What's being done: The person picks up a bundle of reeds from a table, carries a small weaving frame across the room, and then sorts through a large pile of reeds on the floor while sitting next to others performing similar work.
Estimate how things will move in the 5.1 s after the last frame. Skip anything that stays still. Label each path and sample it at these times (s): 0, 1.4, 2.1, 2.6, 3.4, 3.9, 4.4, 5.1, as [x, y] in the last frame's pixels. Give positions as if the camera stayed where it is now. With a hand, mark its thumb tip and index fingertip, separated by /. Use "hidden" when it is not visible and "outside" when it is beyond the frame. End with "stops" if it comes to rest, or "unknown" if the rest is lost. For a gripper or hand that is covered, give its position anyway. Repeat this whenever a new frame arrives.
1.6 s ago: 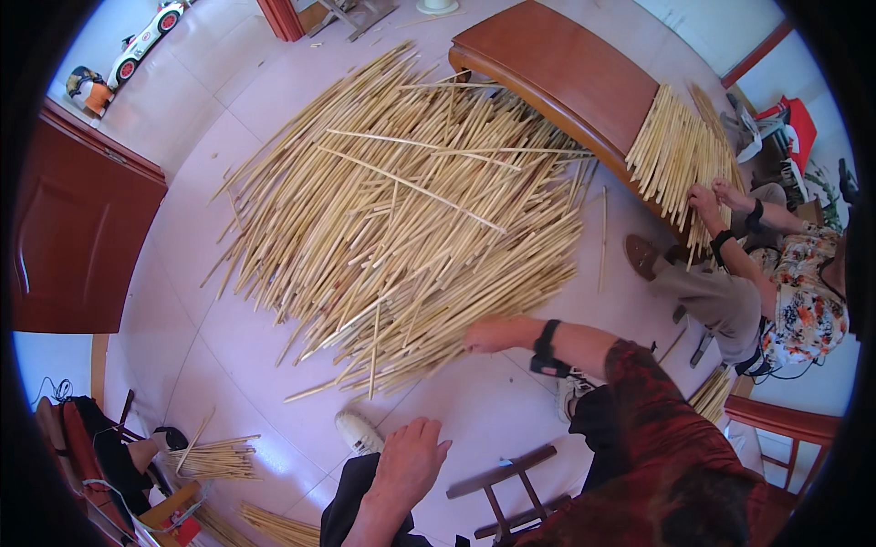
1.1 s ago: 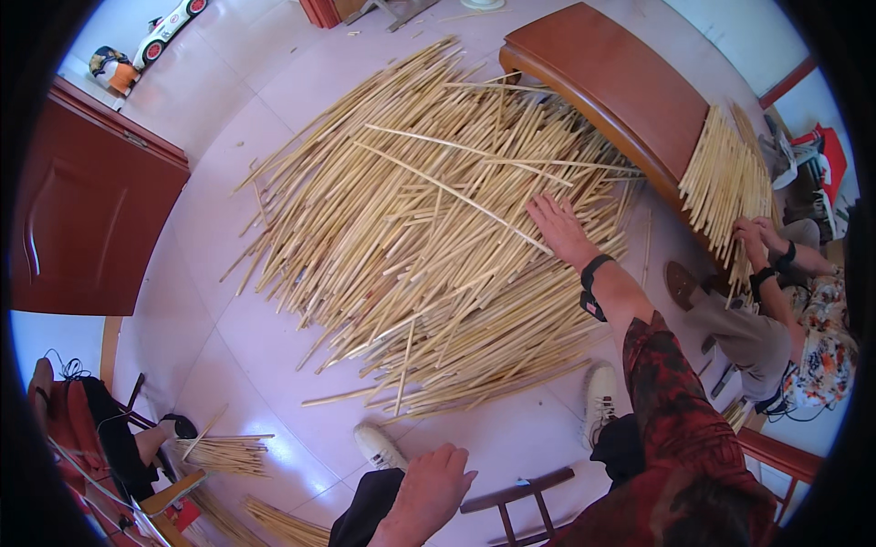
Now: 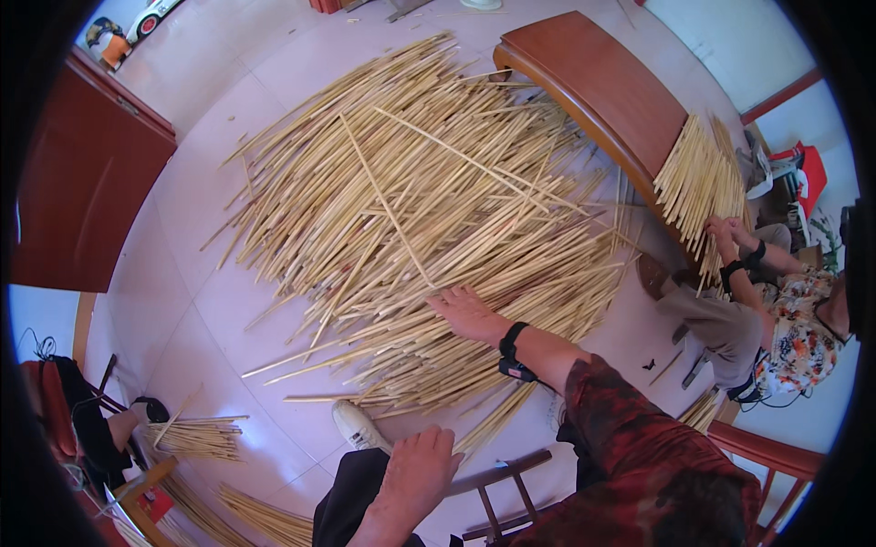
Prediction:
thin pale reed: hidden [535, 369] [506, 322] [506, 322] hidden hidden hidden hidden
left hand: [458, 460]/[447, 442] [440, 449]/[428, 434] [440, 462]/[432, 442] [434, 456]/[426, 436] [435, 445]/[424, 427] [435, 449]/[426, 430] [457, 432]/[444, 425] [414, 474]/[423, 458]
right hand: [449, 313]/[434, 299] [540, 394]/[546, 388] [485, 356]/[476, 357] [517, 358]/[515, 354] [517, 383]/[511, 379] [521, 343]/[517, 339] [530, 336]/[529, 333] [459, 430]/[449, 429]

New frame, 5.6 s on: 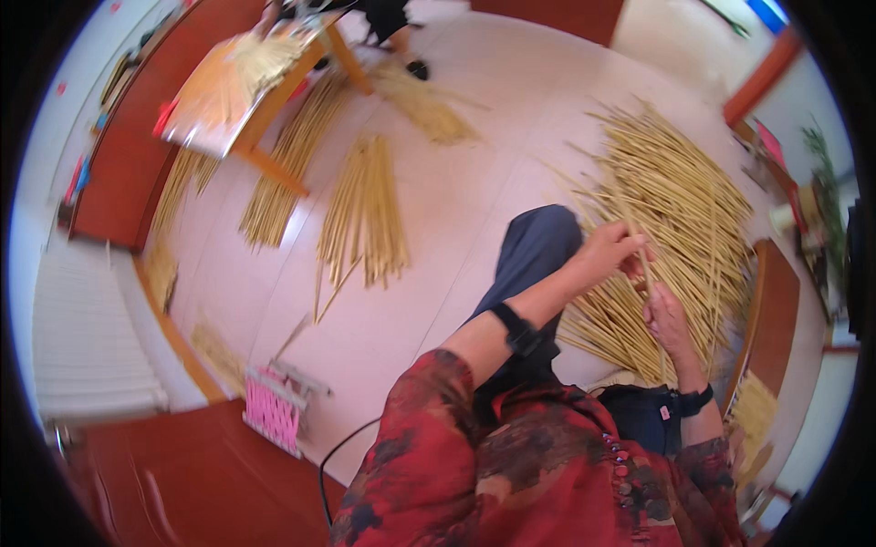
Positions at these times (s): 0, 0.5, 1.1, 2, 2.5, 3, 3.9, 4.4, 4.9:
dark wooden folding stool with orange-red woven seat: [555, 372] [555, 372] [555, 372] [555, 372] [555, 372] [555, 372] [555, 372] [495, 402] [486, 401]
long pale reed: [645, 271] [631, 262] [638, 288] [659, 365] [649, 360] [632, 354] hidden hidden hidden
left hand: [655, 238]/[656, 246] [610, 201]/[612, 209] [608, 224]/[610, 236] [566, 212]/[568, 206] [567, 213]/[572, 211] [570, 217]/[577, 217] [469, 324]/[471, 320] [509, 397]/[514, 389] [551, 423]/[564, 413]
right hand: [663, 292]/[648, 291] [665, 354]/[651, 350] [644, 309]/[645, 301] [654, 364]/[651, 362] [653, 368]/[649, 366] [637, 361]/[634, 359] [654, 398]/[651, 383] [716, 368]/[710, 359] [722, 331]/[711, 324]

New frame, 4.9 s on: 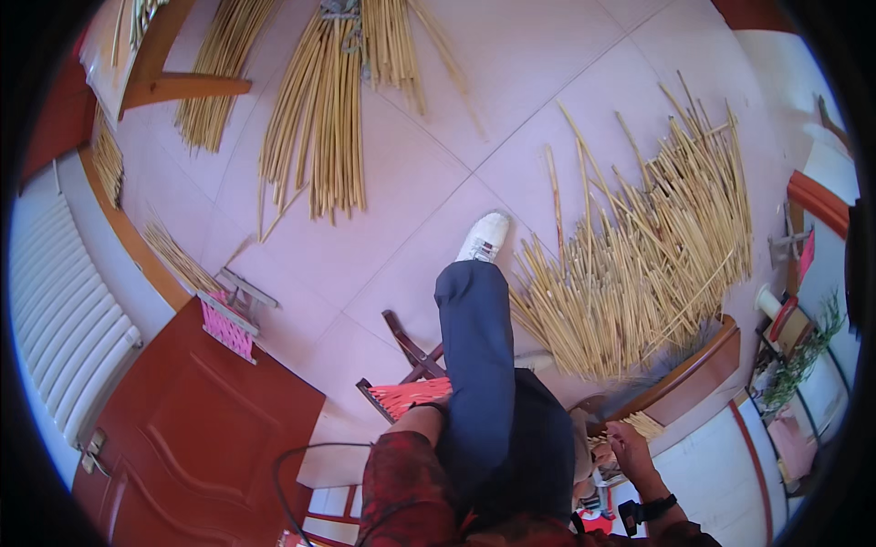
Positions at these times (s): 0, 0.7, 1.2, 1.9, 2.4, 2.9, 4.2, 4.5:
dark wooden folding stool with orange-red woven seat: [408, 383] [313, 394] [192, 405] [143, 273] [167, 259] [187, 285] stops
left hand: [458, 409]/[472, 400] [328, 400]/[326, 393] [223, 385]/[224, 383] [181, 281]/[189, 277] [195, 287]/[198, 287] [287, 345]/[296, 328] [498, 227]/[503, 200] [518, 70]/[514, 60]
right hand: [611, 444]/[610, 430] [621, 426]/[621, 410] [590, 445]/[591, 431] [417, 432]/[417, 415] [384, 435]/[386, 419] [463, 464]/[465, 455] [535, 458]/[539, 444] [596, 413]/[596, 397]

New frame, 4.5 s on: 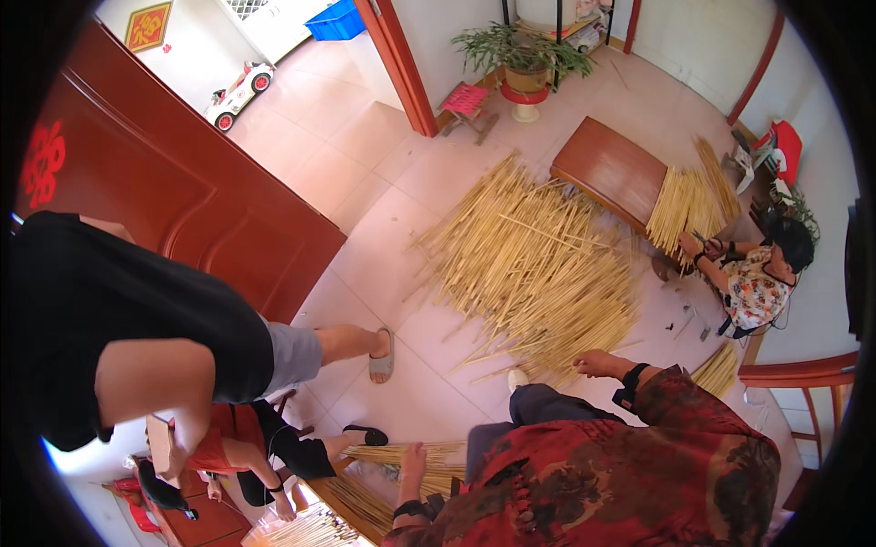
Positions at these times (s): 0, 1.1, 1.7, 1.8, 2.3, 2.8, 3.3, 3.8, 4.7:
grey wooden folding stool with pink-red woven seat: [467, 107] [467, 107] [467, 107] [467, 107] [467, 107] [467, 107] [469, 112] [462, 106] [433, 148]
left hand: [423, 448]/[420, 443] [334, 289]/[338, 287] [319, 203]/[322, 205] [322, 187]/[326, 191] [330, 157]/[333, 160] [329, 183]/[331, 188] [338, 187]/[339, 193] [342, 162]/[344, 167] [409, 117]/[412, 122]
right hand: [578, 370]/[575, 366] [495, 270]/[499, 272] [420, 157]/[425, 161] [418, 150]/[422, 153] [443, 139]/[445, 142] [456, 130]/[457, 129] [473, 124]/[476, 121] [454, 130]/[454, 129] [414, 175]/[415, 177]

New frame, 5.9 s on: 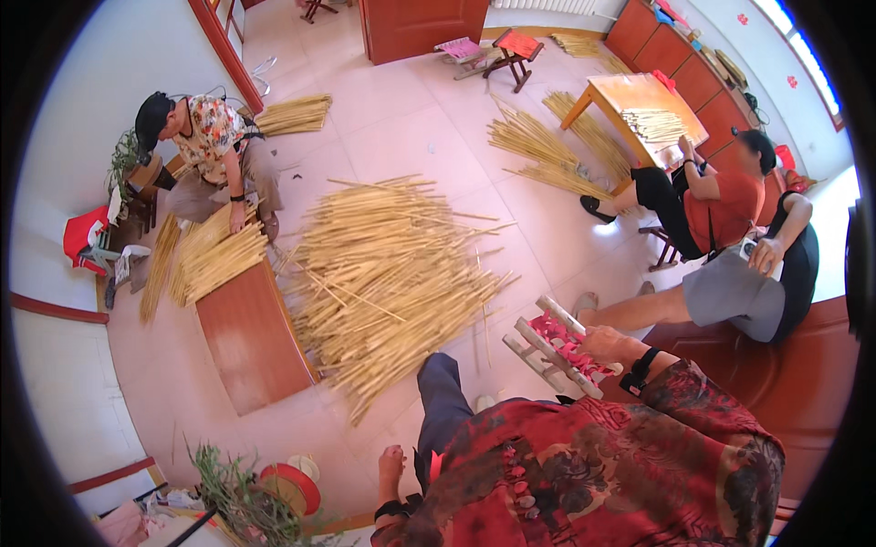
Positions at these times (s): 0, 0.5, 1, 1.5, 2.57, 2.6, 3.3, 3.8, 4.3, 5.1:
grey wooden folding stool with pink-red woven seat: [558, 350] [571, 256] [567, 209] [569, 189] [439, 77] [432, 77] [370, 95] [398, 119] [396, 123] [384, 138]
left hand: [398, 450]/[400, 447] [384, 398]/[385, 396] [410, 336]/[408, 337] [419, 266]/[417, 270] [434, 190]/[432, 198] [439, 192]/[438, 201] [465, 150]/[464, 156] [416, 155]/[414, 160] [413, 157]/[412, 164] [401, 166]/[401, 174]
right hand: [592, 355]/[579, 355] [616, 270]/[609, 266] [601, 208]/[595, 207] [595, 185]/[587, 184] [457, 56]/[454, 60] [449, 54]/[447, 58] [379, 70]/[380, 70] [348, 97]/[351, 98] [337, 110]/[339, 110] [306, 186]/[308, 191]

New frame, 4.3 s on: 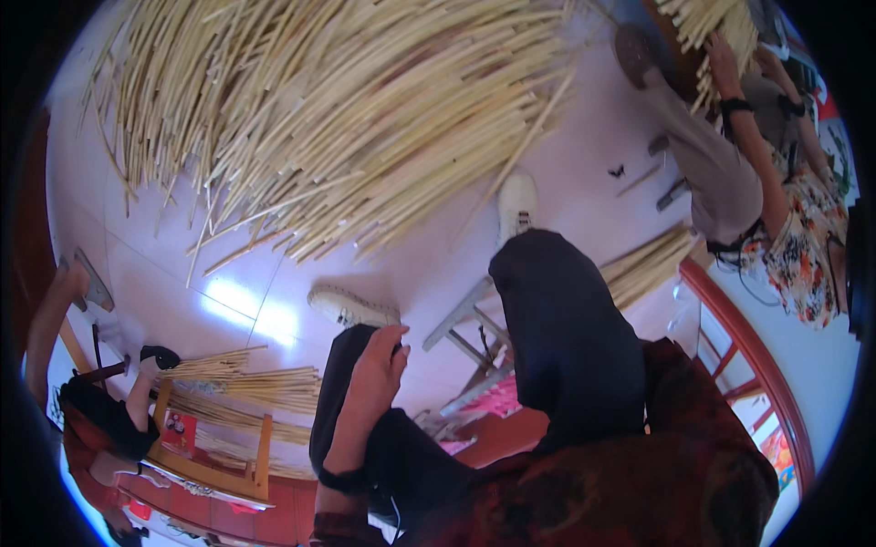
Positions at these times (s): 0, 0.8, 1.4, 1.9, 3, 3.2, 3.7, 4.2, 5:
grey wooden folding stool with pink-red woven seat: [479, 362] [489, 319] stops
left hand: [400, 341]/[399, 323] [405, 332]/[396, 308] [267, 401]/[263, 369] unknown
right hand: [601, 345]/[595, 342] [615, 171]/[604, 161] [483, 184]/[482, 180] [498, 162]/[497, 158] [456, 108]/[449, 105] [531, 116]/[528, 113] [449, 155]/[448, 152] [446, 164]/[440, 160] [443, 172]/[444, 165]

